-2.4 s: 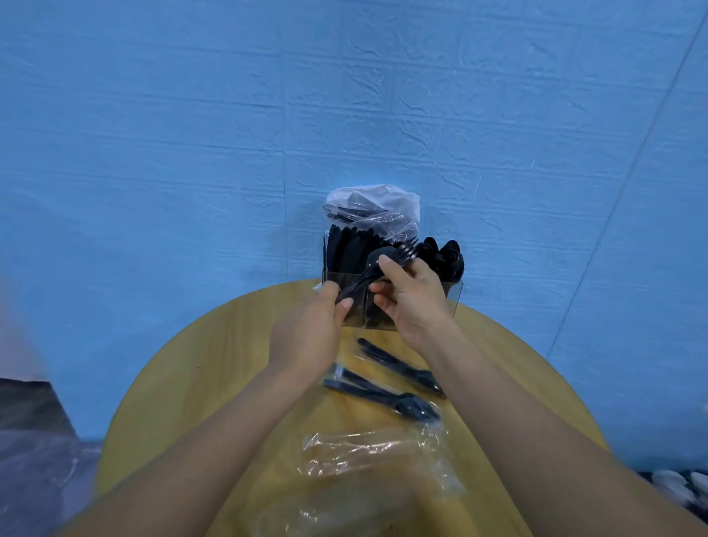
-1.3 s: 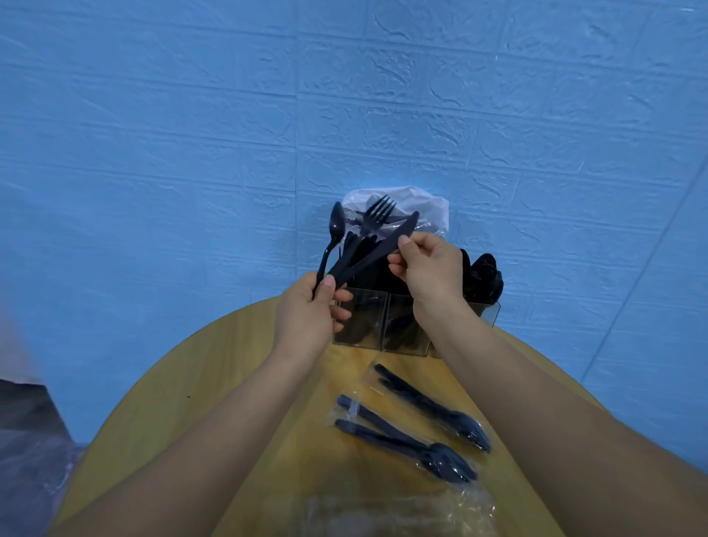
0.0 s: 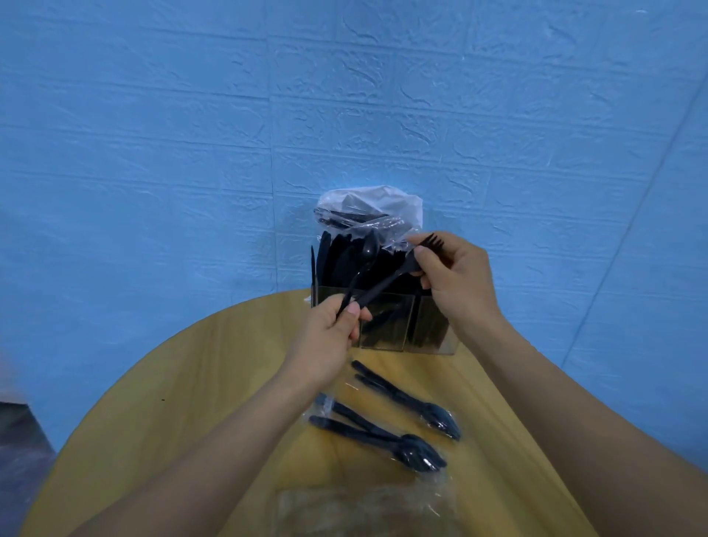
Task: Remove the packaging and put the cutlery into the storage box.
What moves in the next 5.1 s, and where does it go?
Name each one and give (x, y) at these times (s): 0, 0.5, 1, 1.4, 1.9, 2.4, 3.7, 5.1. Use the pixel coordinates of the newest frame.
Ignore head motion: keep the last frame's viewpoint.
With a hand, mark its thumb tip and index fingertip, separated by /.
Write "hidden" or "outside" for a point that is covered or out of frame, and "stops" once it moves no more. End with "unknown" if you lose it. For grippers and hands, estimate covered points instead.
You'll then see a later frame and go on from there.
black plastic fork: (396, 275) (416, 285) (442, 251) (412, 272) hidden hidden hidden hidden
black plastic spoon: (357, 273) (364, 271) (355, 272) (351, 278) (377, 283) (501, 268) hidden hidden
black plastic knife: (374, 432) (374, 432) (374, 432) (374, 432) (374, 432) (374, 432) (374, 432) (369, 398)
black plastic fork: (376, 440) (376, 440) (376, 440) (376, 440) (376, 440) (376, 440) (376, 440) (373, 402)
black plastic spoon: (378, 442) (378, 442) (378, 442) (378, 442) (378, 442) (378, 442) (378, 442) (375, 402)
clear plastic wrapper: (376, 436) (376, 436) (376, 436) (376, 436) (376, 436) (376, 436) (376, 436) (369, 398)
left hand: (351, 299)/(371, 315) (362, 295)/(377, 316) (349, 292)/(365, 312) (346, 298)/(362, 319) (369, 303)/(383, 326) (425, 321)/(428, 292) (381, 391)/(388, 367) (325, 394)/(329, 385)
right hand: (418, 245)/(406, 239) (432, 299)/(432, 269) (443, 218)/(461, 238) (408, 255)/(421, 251) (398, 254)/(397, 236) (529, 241)/(543, 242) (391, 396)/(391, 384) (397, 399)/(398, 402)

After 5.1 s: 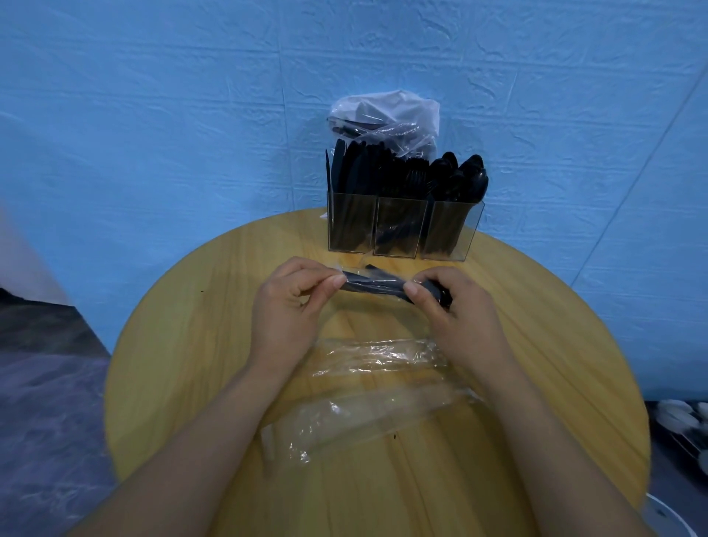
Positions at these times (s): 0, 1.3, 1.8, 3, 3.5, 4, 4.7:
black plastic knife: (382, 286) (370, 290) (368, 284) (387, 278) (409, 272) (385, 286) (374, 284)
black plastic fork: (385, 287) (372, 292) (371, 287) (390, 280) (417, 277) (387, 287) (376, 284)
black plastic spoon: (387, 287) (375, 292) (373, 286) (393, 280) (420, 277) (389, 287) (380, 284)
clear plastic wrapper: (382, 286) (367, 291) (366, 284) (384, 280) (394, 273) (385, 287) (388, 283)
left hand: (342, 274)/(346, 269) (328, 262)/(331, 270) (323, 258)/(330, 266) (319, 266)/(325, 282) (305, 254)/(307, 255) (328, 272)/(335, 273) (322, 272)/(324, 272)
right hand: (407, 282)/(408, 286) (399, 291)/(400, 288) (398, 285)/(398, 283) (417, 277)/(422, 270) (439, 276)/(443, 271) (411, 283)/(413, 276) (450, 266)/(452, 266)

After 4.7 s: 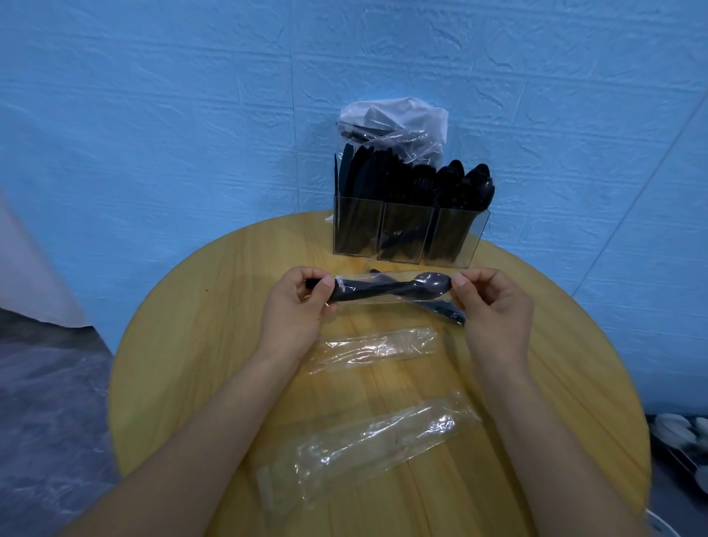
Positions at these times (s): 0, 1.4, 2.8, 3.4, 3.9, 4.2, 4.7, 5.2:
black plastic knife: (378, 289) (298, 194) (415, 142) (360, 172) hidden hidden hidden hidden
black plastic fork: (381, 289) (301, 194) (344, 202) (335, 205) (382, 207) (427, 198) (448, 164) (426, 194)
black plastic spoon: (385, 289) (307, 191) (346, 200) (336, 203) (381, 207) (399, 216) (369, 207) (378, 201)
clear plastic wrapper: (393, 289) (378, 330) (367, 352) stops
left hand: (328, 276)/(329, 275) (251, 208)/(248, 202) (325, 218)/(336, 225) (321, 220)/(331, 222) (361, 224)/(371, 216) (373, 228)/(388, 217) (348, 220)/(363, 209) (357, 215)/(375, 203)
right hand: (455, 274)/(458, 274) (455, 307)/(447, 310) (443, 116)/(441, 120) (374, 181)/(372, 155) (407, 172)/(399, 178) (462, 169)/(464, 169) (466, 128)/(464, 134) (423, 190)/(425, 168)

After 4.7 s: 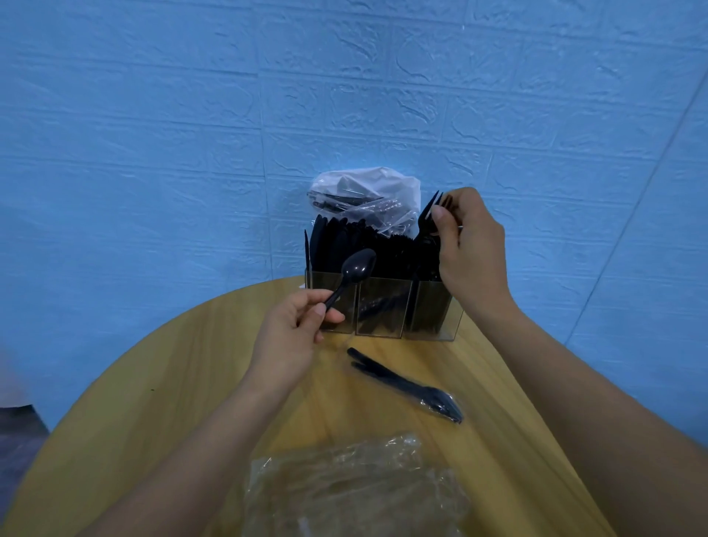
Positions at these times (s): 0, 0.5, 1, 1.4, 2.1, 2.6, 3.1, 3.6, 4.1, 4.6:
black plastic fork: (424, 241) (402, 267) hidden hidden hidden hidden hidden hidden hidden hidden
black plastic spoon: (341, 288) (350, 282) (423, 273) (489, 242) (445, 276) (437, 280) hidden hidden hidden hidden
black plastic knife: (402, 383) (402, 383) (402, 383) (402, 383) (402, 383) (402, 383) (397, 368) (341, 372) (355, 368) (366, 365)
black plastic fork: (405, 385) (405, 385) (405, 385) (405, 385) (405, 385) (405, 385) (400, 371) (346, 376) (362, 374) (370, 381)
black plastic spoon: (409, 387) (409, 387) (409, 387) (409, 387) (409, 387) (409, 387) (404, 373) (350, 377) (366, 375) (374, 382)
clear plastic wrapper: (405, 386) (405, 386) (405, 386) (405, 386) (405, 386) (405, 386) (395, 372) (341, 378) (355, 378) (366, 379)
left hand: (318, 303)/(335, 291) (328, 297)/(346, 286) (398, 288)/(416, 279) (425, 306)/(429, 266) (419, 309)/(435, 269) (413, 331)/(425, 288) (342, 374)/(342, 333) (293, 362)/(269, 331) (259, 352)/(274, 351) (284, 369)/(279, 351)
right hand: (439, 206)/(437, 212) (400, 263)/(401, 240) (455, 254)/(457, 246) (523, 226)/(529, 220) (457, 266)/(455, 249) (431, 316)/(433, 295) (418, 384)/(414, 379) (367, 391)/(359, 377) (415, 389)/(422, 365) (424, 393)/(429, 367)

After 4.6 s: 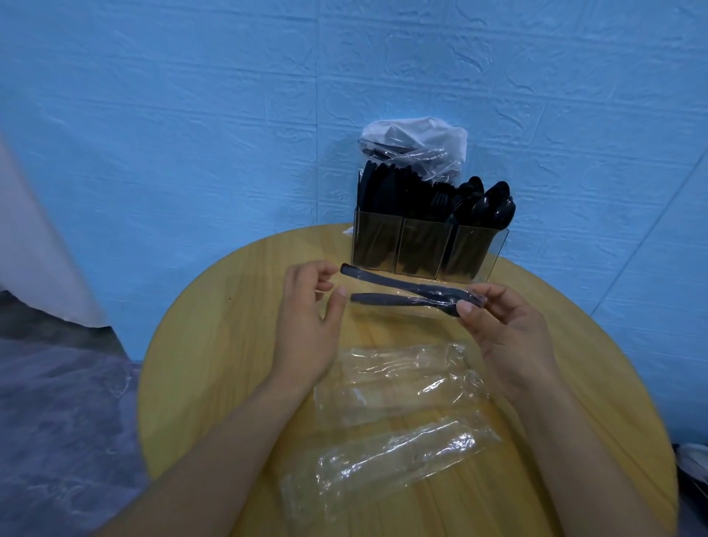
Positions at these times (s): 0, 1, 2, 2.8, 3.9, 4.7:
black plastic knife: (409, 287) (411, 304) (400, 305) (399, 302) (355, 228) (439, 193)
black plastic fork: (412, 300) (408, 294) (403, 301) (402, 302) (361, 225) (417, 223)
black plastic spoon: (415, 301) (411, 294) (407, 300) (407, 301) (368, 221) (421, 221)
clear plastic wrapper: (409, 297) (413, 300) (410, 304) (413, 303) (400, 341) (400, 341)
left hand: (341, 283)/(339, 266) (366, 305)/(361, 290) (350, 291)/(356, 308) (359, 295)/(365, 294) (306, 223)/(319, 225) (401, 232)/(410, 239)
right hand: (459, 307)/(465, 290) (468, 295)/(482, 292) (468, 295)/(476, 296) (471, 300)/(473, 294) (463, 271)/(467, 260) (462, 161)/(468, 163)

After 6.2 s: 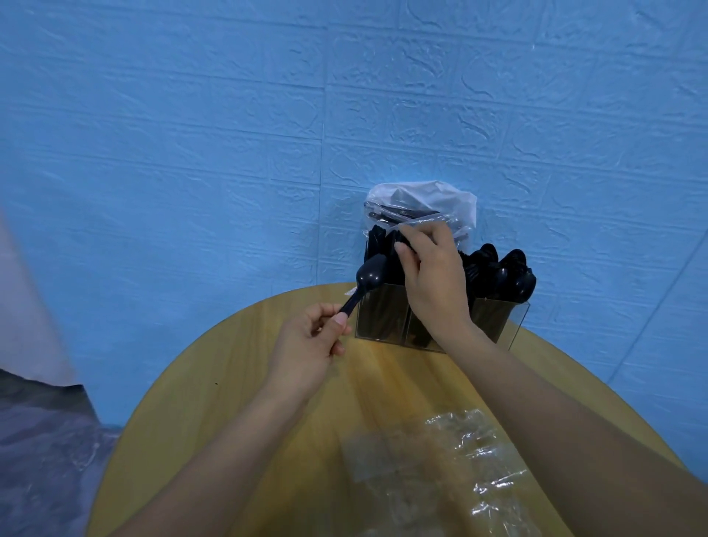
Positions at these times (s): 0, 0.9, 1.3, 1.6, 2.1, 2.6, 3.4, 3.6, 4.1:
black plastic fork: (356, 297) (510, 262) (477, 261) (454, 283) hidden hidden hidden hidden hidden
black plastic spoon: (360, 291) (414, 291) (414, 287) (415, 290) (461, 293) (574, 266) (524, 299) (528, 306) hidden
clear plastic wrapper: (415, 441) (415, 441) (415, 441) (415, 441) (415, 441) (415, 441) (415, 441) (415, 441) (397, 470)
left hand: (341, 311)/(351, 308) (389, 305)/(410, 304) (390, 303)/(411, 302) (390, 305)/(411, 304) (434, 305)/(456, 307) (484, 326)/(495, 282) (485, 333)/(492, 292) (473, 362)/(466, 322) outside/(397, 461)
right hand: (400, 242)/(400, 232) (553, 224)/(559, 233) (491, 220)/(500, 224) (459, 265)/(460, 256) (489, 261)/(479, 268) (598, 246)/(614, 237) (522, 294)/(521, 271) (473, 355)/(470, 341) (410, 533)/(414, 435)

